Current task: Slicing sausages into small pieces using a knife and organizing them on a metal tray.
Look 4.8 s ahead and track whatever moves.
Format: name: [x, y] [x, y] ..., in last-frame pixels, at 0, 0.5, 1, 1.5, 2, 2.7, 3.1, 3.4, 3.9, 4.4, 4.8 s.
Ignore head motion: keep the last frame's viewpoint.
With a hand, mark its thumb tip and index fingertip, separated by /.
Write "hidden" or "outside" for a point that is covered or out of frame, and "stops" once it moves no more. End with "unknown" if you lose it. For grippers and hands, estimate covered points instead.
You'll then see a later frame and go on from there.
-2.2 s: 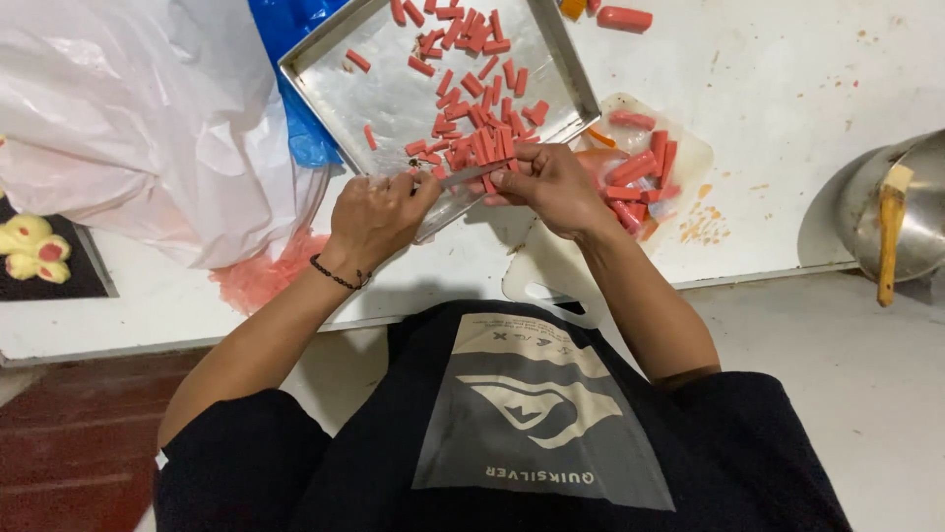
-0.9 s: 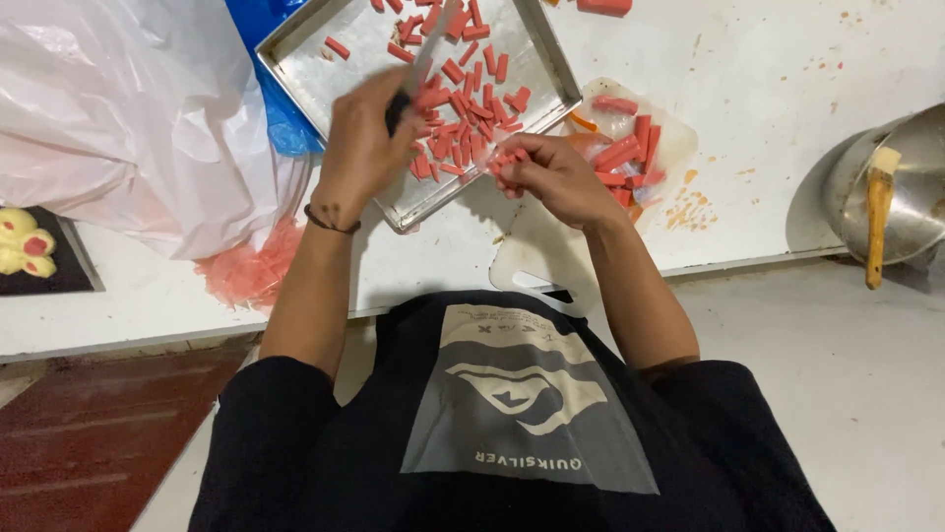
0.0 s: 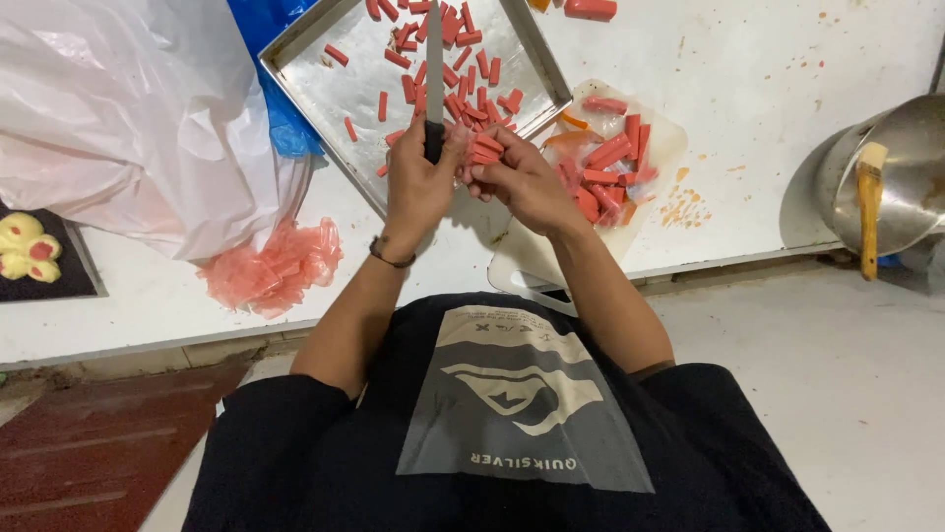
black-handled knife: [434, 100] [462, 113] [430, 114] [252, 177] [281, 232] [340, 235] [600, 259] [617, 266] [618, 252] [620, 228] [621, 206]
red sausage: [483, 151] [482, 130] [464, 164] [463, 128] hidden hidden hidden hidden hidden hidden hidden
red sausage: [607, 152] [607, 152] [607, 152] [607, 152] [607, 152] [615, 167] [644, 208] [663, 218] [639, 199] [645, 186] [645, 172]
pink plastic sausage casing: hidden hidden [455, 161] [320, 181] [317, 254] hidden hidden hidden hidden hidden hidden
left hand: [462, 120]/[460, 145] [473, 137]/[467, 138] [452, 138]/[432, 119] [301, 184]/[295, 197] [284, 261]/[286, 274] [374, 248]/[367, 241] [598, 287]/[587, 261] [611, 292]/[600, 270] [625, 266]/[605, 253] [623, 243]/[600, 251] [625, 221]/[602, 224]
right hand: [473, 170]/[466, 153] [486, 122]/[479, 134] [460, 157]/[458, 136] [451, 102]/[450, 94] [639, 206]/[617, 186] [626, 182]/[622, 181] [674, 232]/[683, 175] [699, 241]/[704, 185] [672, 218]/[683, 169] [675, 201]/[684, 156] [673, 185]/[674, 143]

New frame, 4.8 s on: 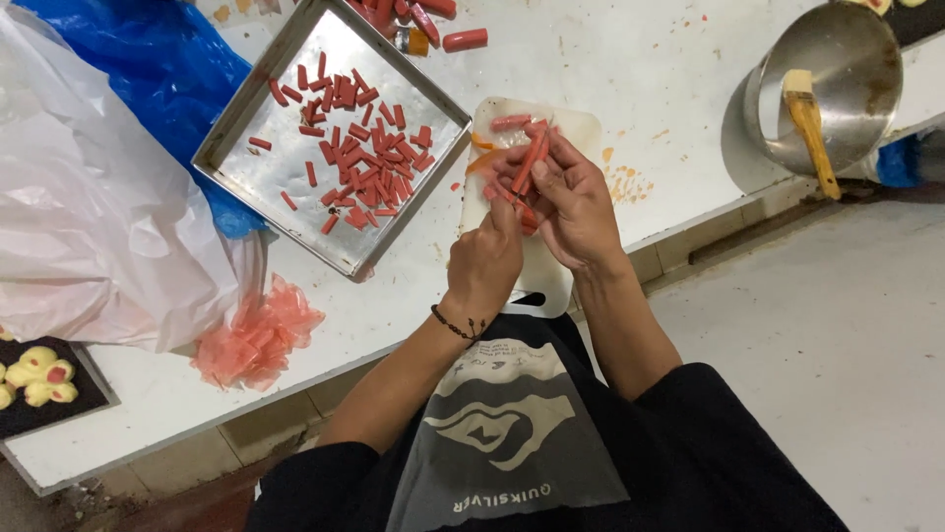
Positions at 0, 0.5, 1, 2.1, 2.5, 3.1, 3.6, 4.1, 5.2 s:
black-handled knife: [514, 197] [476, 177] [464, 191] [462, 187] [467, 197] [423, 206] [428, 213] [404, 222] [369, 181]
red sausage: [529, 161] [509, 159] [487, 152] [478, 146] [470, 147] [471, 160] [469, 189] [450, 198] [394, 204]
left hand: [520, 209]/[505, 218] [472, 194]/[486, 221] [468, 217]/[459, 225] [477, 216]/[470, 225] [470, 213]/[462, 222] [422, 232]/[403, 235] [397, 229]/[387, 231] [359, 226]/[372, 229] [391, 209]/[371, 175]
right hand: [536, 164]/[530, 128] [515, 160]/[507, 139] [482, 149]/[481, 123] [489, 142]/[472, 114] [484, 141]/[468, 120] [467, 174]/[456, 139] [466, 206]/[447, 172] [445, 224]/[436, 166] [381, 220]/[372, 209]

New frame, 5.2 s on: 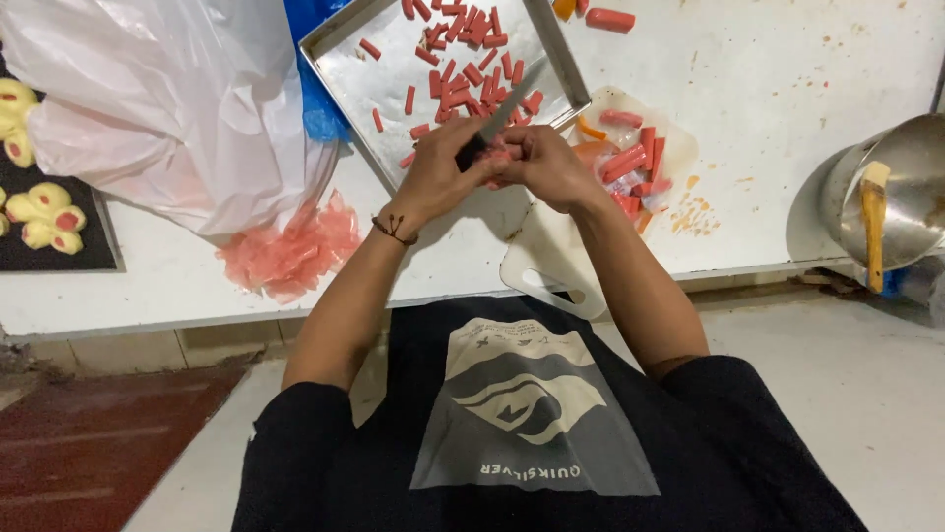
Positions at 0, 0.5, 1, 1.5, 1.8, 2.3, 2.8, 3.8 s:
black-handled knife: [495, 124] [450, 86] [493, 126] [415, 91] [314, 103] [285, 218] [337, 199] [613, 207]
red sausage: [499, 157] [526, 163] [516, 151] [467, 138] [479, 105] hidden hidden hidden
red sausage: [623, 164] [623, 164] [623, 164] [623, 164] [623, 164] [623, 164] [625, 167] [700, 177]
pink plastic sausage casing: hidden hidden hidden [456, 136] [400, 143] [321, 232] hidden hidden
left hand: [506, 161]/[498, 118] [454, 127]/[439, 91] [518, 163]/[518, 175] [464, 118]/[469, 123] [378, 124]/[368, 133] [292, 247]/[298, 251] [371, 217]/[355, 210] [603, 244]/[606, 206]
right hand: [487, 168]/[481, 155] [528, 180]/[522, 140] [499, 181]/[526, 142] [468, 137]/[486, 130] [481, 91]/[486, 86] [675, 140]/[678, 127] [627, 161]/[633, 165] [712, 160]/[706, 126]

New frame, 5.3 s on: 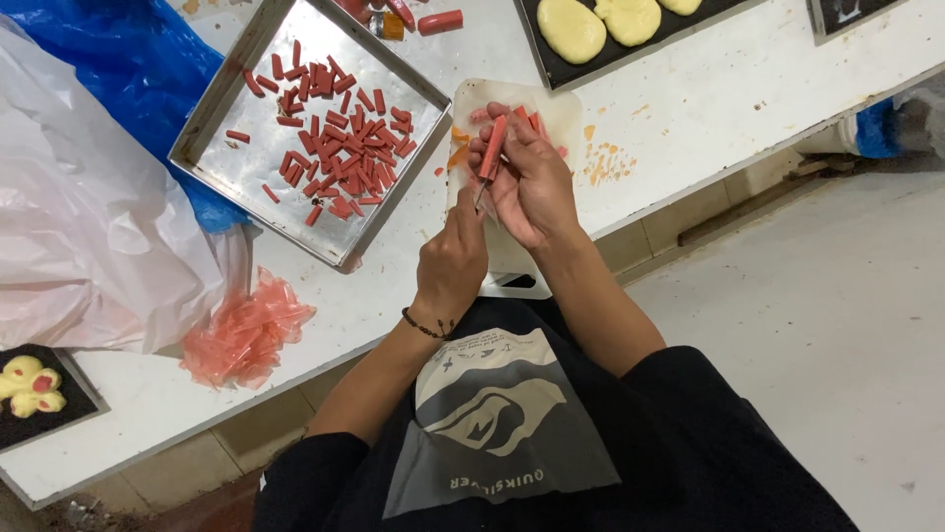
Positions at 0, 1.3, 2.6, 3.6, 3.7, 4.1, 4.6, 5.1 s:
black-handled knife: [478, 195] [479, 185] [500, 201] [455, 182] [451, 193] [469, 194] [450, 188] [358, 194]
red sausage: [493, 148] [520, 161] [514, 150] [513, 144] [513, 145] [501, 172] [484, 171] [390, 173]
left hand: [481, 211]/[469, 187] [485, 205]/[475, 218] [504, 214]/[495, 230] [449, 214]/[450, 215] [444, 221]/[431, 216] [418, 205]/[430, 203] [403, 193]/[412, 194] [318, 214]/[325, 206]
right hand: [507, 133]/[491, 107] [526, 149]/[525, 119] [528, 146]/[516, 114] [517, 139]/[507, 113] [505, 162]/[499, 120] [493, 191]/[479, 157] [482, 191]/[472, 156] [388, 186]/[380, 169]

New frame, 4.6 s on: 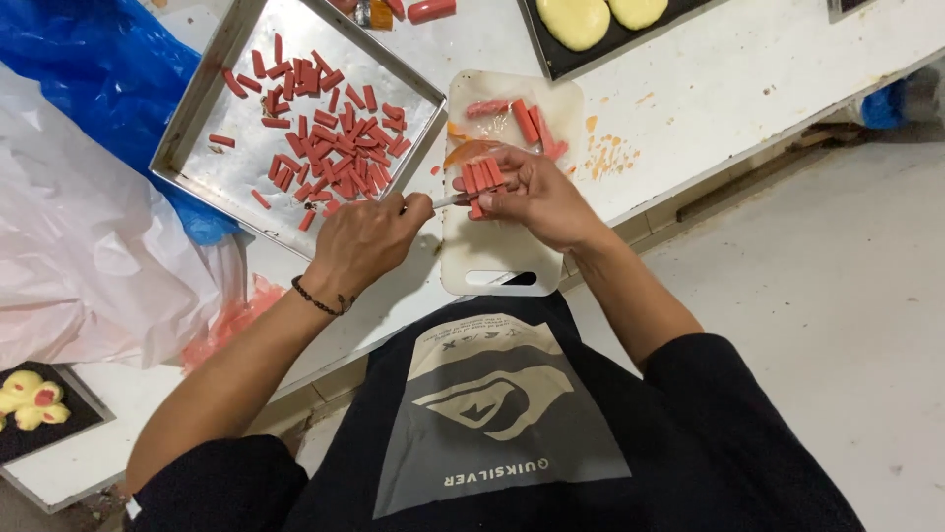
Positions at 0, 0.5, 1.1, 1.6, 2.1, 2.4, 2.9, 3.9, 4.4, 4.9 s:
black-handled knife: [446, 201] [350, 206] [265, 151] [296, 180] [299, 210] [205, 297] [233, 356] [513, 255] [514, 248] [514, 235]
red sausage: [481, 182] [383, 183] [356, 213] [366, 204] [338, 226] [327, 190] hidden hidden hidden hidden
red sausage: hidden hidden hidden hidden hidden hidden [500, 189] [539, 185] [531, 193] [524, 190]
pink plastic sausage casing: hidden hidden hidden hidden [331, 230] [261, 313] [256, 335] hidden hidden hidden
left hand: [397, 209]/[407, 208] [309, 229]/[316, 220] [313, 178]/[304, 174] [371, 191]/[362, 192] [342, 213]/[347, 208] [256, 307]/[261, 317] [246, 338]/[235, 331] [515, 281]/[506, 271] [514, 271]/[502, 269] [512, 255]/[504, 262]
right hand: [480, 203]/[468, 164] [381, 197]/[371, 178] [357, 228]/[334, 213] [347, 226]/[343, 204] [320, 240]/[358, 225] [305, 190]/[334, 196] [496, 172]/[502, 188] [547, 180]/[538, 138] [544, 173]/[532, 148] [543, 172]/[528, 149]

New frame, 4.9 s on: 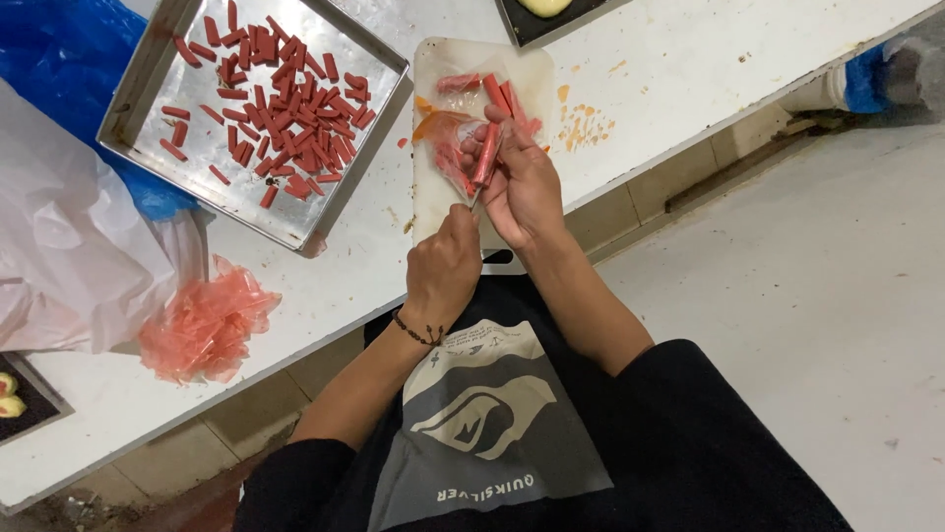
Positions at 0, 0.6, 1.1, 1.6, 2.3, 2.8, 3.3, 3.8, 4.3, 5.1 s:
black-handled knife: [475, 198] [477, 183] [466, 156] [464, 157] [453, 144] [466, 155] [462, 139] [416, 137] [422, 173] [447, 166]
red sausage: [486, 154] [487, 146] [489, 137] [482, 123] [479, 114] [472, 103] [468, 102] [456, 120] [459, 147] [448, 193]
left hand: [474, 219]/[467, 228] [468, 212]/[466, 206] [467, 180]/[477, 189] [455, 193]/[449, 197] [456, 165]/[456, 181] [464, 181]/[455, 179] [461, 165]/[453, 168] [421, 159]/[412, 165] [395, 195]/[369, 193] [460, 206]/[450, 164]
right hand: [504, 132]/[489, 110] [508, 116]/[490, 98] [492, 118]/[486, 91] [487, 107]/[486, 80] [487, 107]/[479, 75] [486, 98]/[479, 62] [480, 95]/[474, 60] [454, 116]/[457, 68] [459, 160]/[453, 78] [447, 189]/[433, 102]

